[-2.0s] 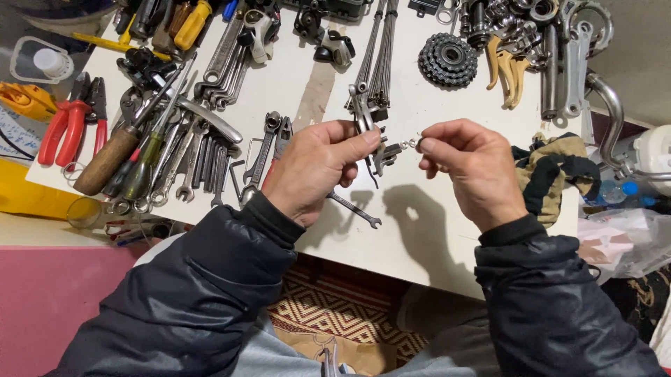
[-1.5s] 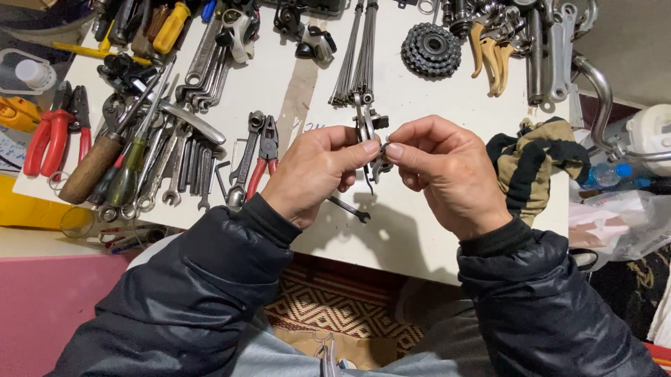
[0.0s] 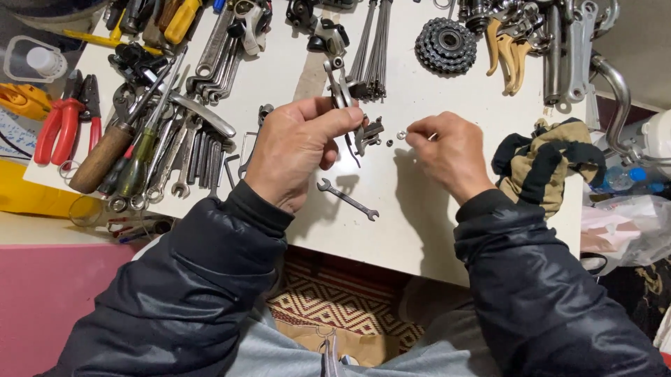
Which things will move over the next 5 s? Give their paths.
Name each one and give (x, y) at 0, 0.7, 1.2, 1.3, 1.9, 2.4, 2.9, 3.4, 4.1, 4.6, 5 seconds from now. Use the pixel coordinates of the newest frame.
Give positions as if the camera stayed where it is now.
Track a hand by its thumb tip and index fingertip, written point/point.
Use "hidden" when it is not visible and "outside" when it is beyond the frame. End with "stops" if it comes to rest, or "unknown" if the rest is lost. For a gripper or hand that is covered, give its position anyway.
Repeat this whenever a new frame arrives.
metal bicycle brake caliper: (344, 105) (333, 101) (332, 101) (333, 101) (335, 103) (336, 105) (336, 105) (340, 107) (345, 112) (362, 120) (376, 127)
small silver nut: (401, 135) (401, 135) (395, 140) (394, 141) (387, 148) (377, 139) (380, 139) (384, 139) (382, 135) (379, 129) (394, 139)
left hand: (357, 113)/(355, 115) (347, 110)/(345, 113) (347, 110)/(343, 114) (346, 110)/(344, 114) (349, 112)/(347, 116) (350, 114)/(348, 119) (349, 114)/(346, 119) (353, 116)/(352, 122) (356, 121)/(355, 126) (374, 128)/(368, 137) (388, 136)/(378, 147)
right hand: (410, 134)/(408, 134) (399, 141)/(398, 140) (392, 145)/(392, 143) (394, 145)/(393, 143) (397, 150)/(391, 148) (379, 141)/(382, 138) (381, 141)/(388, 143) (387, 138)/(390, 138) (407, 133)/(397, 134) (391, 136)/(394, 117) (393, 148)/(395, 130)

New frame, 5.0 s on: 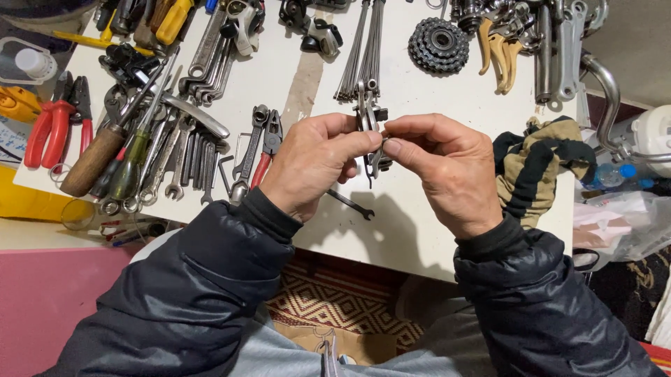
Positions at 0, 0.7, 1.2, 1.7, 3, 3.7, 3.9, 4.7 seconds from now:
metal bicycle brake caliper: (369, 126) (378, 129) (382, 129) (391, 128) (400, 136) stops
small silver nut: (385, 137) (391, 138) (400, 141) (409, 140) (413, 147) (413, 153) (418, 146) (413, 149)
left hand: (380, 135)/(371, 146) (388, 137)/(382, 150) (393, 138)/(389, 146) (401, 140)/(399, 139) (409, 148)/(409, 146) (407, 148)/(405, 149) (408, 148)/(410, 144) (407, 147)/(405, 151)
right hand: (386, 146)/(388, 128) (394, 144)/(396, 136) (409, 143)/(401, 134) (425, 136)/(410, 133) (418, 151)/(415, 145) (415, 159)/(413, 146) (423, 151)/(422, 137) (417, 156)/(422, 152)

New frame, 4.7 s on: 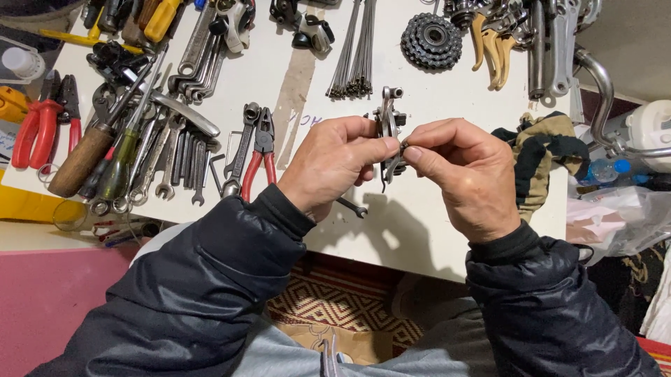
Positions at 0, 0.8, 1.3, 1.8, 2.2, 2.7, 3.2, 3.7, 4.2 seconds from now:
left hand: (397, 144)/(395, 147) (402, 146)/(402, 150) (404, 145)/(398, 154) (405, 144)/(404, 150) (407, 145)/(407, 148) stops

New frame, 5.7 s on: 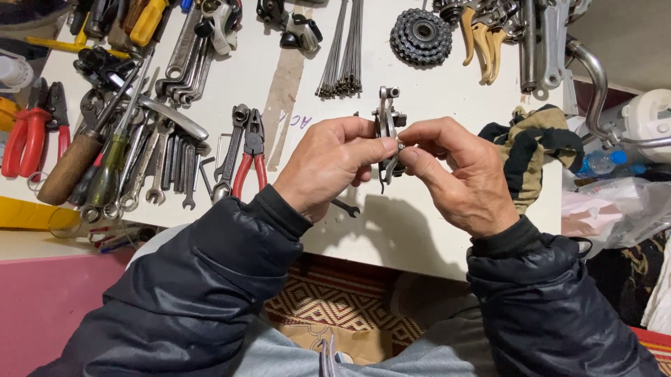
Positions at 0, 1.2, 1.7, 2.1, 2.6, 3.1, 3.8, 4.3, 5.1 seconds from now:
metal bicycle brake caliper: (387, 133) (387, 132) (388, 132) (386, 127) (373, 119) (369, 119) (360, 123) (373, 123) (375, 127)
left hand: (394, 142)/(396, 145) (394, 144)/(399, 140) (396, 150)/(395, 143) (395, 144)/(395, 137) (384, 129)/(381, 133) (376, 122)/(376, 127) (366, 127)/(363, 134) (377, 127)/(376, 131) (379, 134)/(378, 133)
right hand: (405, 151)/(402, 140) (409, 148)/(404, 142) (405, 151)/(403, 147) (424, 134)/(408, 128) (404, 155)/(404, 152) (397, 162)/(392, 156) (396, 147)/(392, 141) (404, 143)/(401, 126) (398, 144)/(398, 128)

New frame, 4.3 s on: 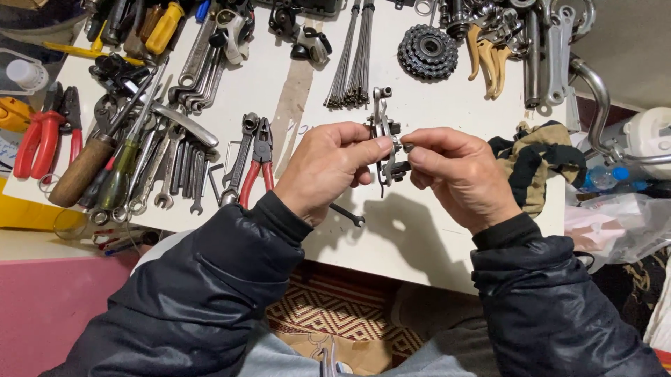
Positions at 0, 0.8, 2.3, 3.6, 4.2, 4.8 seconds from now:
metal bicycle brake caliper: (383, 136) (385, 140) (393, 143) (375, 122) (360, 118) (362, 116)
left hand: (387, 140)/(385, 144) (389, 147)/(387, 145) (398, 150)/(394, 143) (383, 128)/(380, 127) (367, 122)/(364, 132) (368, 118)/(366, 124)
right hand: (412, 155)/(410, 139) (406, 157)/(406, 141) (416, 151)/(408, 143) (441, 140)/(432, 148) (350, 230)/(349, 205) (367, 219)/(364, 200)

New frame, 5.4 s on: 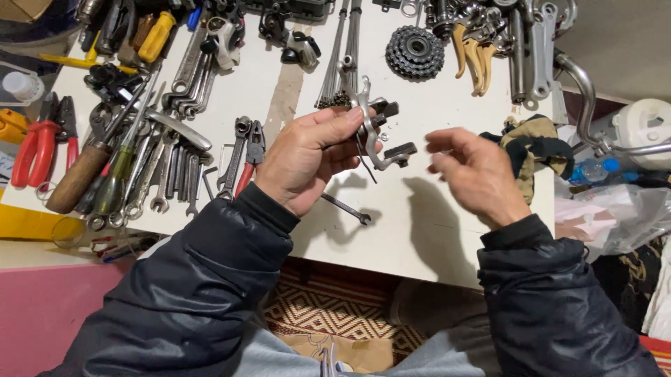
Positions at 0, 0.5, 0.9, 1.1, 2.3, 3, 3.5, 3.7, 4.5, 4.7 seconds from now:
metal bicycle brake caliper: (370, 124) (358, 113) (287, 83) (250, 78) (110, 79) (275, 123) (312, 149) (329, 152) (406, 151) (405, 145)
left hand: (362, 111)/(371, 117) (351, 104)/(357, 113) (278, 78)/(290, 76) (231, 65)/(245, 65) (53, 74)/(81, 56) (264, 124)/(279, 129) (301, 137)/(310, 144) (307, 127)/(324, 167) (361, 166)/(382, 184) (353, 156)/(390, 159)
right hand: (437, 162)/(425, 140) (456, 177)/(458, 160) (403, 168)/(410, 156) (365, 181)/(368, 168) (315, 204)/(313, 191) (301, 203)/(295, 166) (330, 199)/(328, 189) (357, 195)/(348, 185) (483, 163)/(442, 165) (478, 174)/(438, 162)

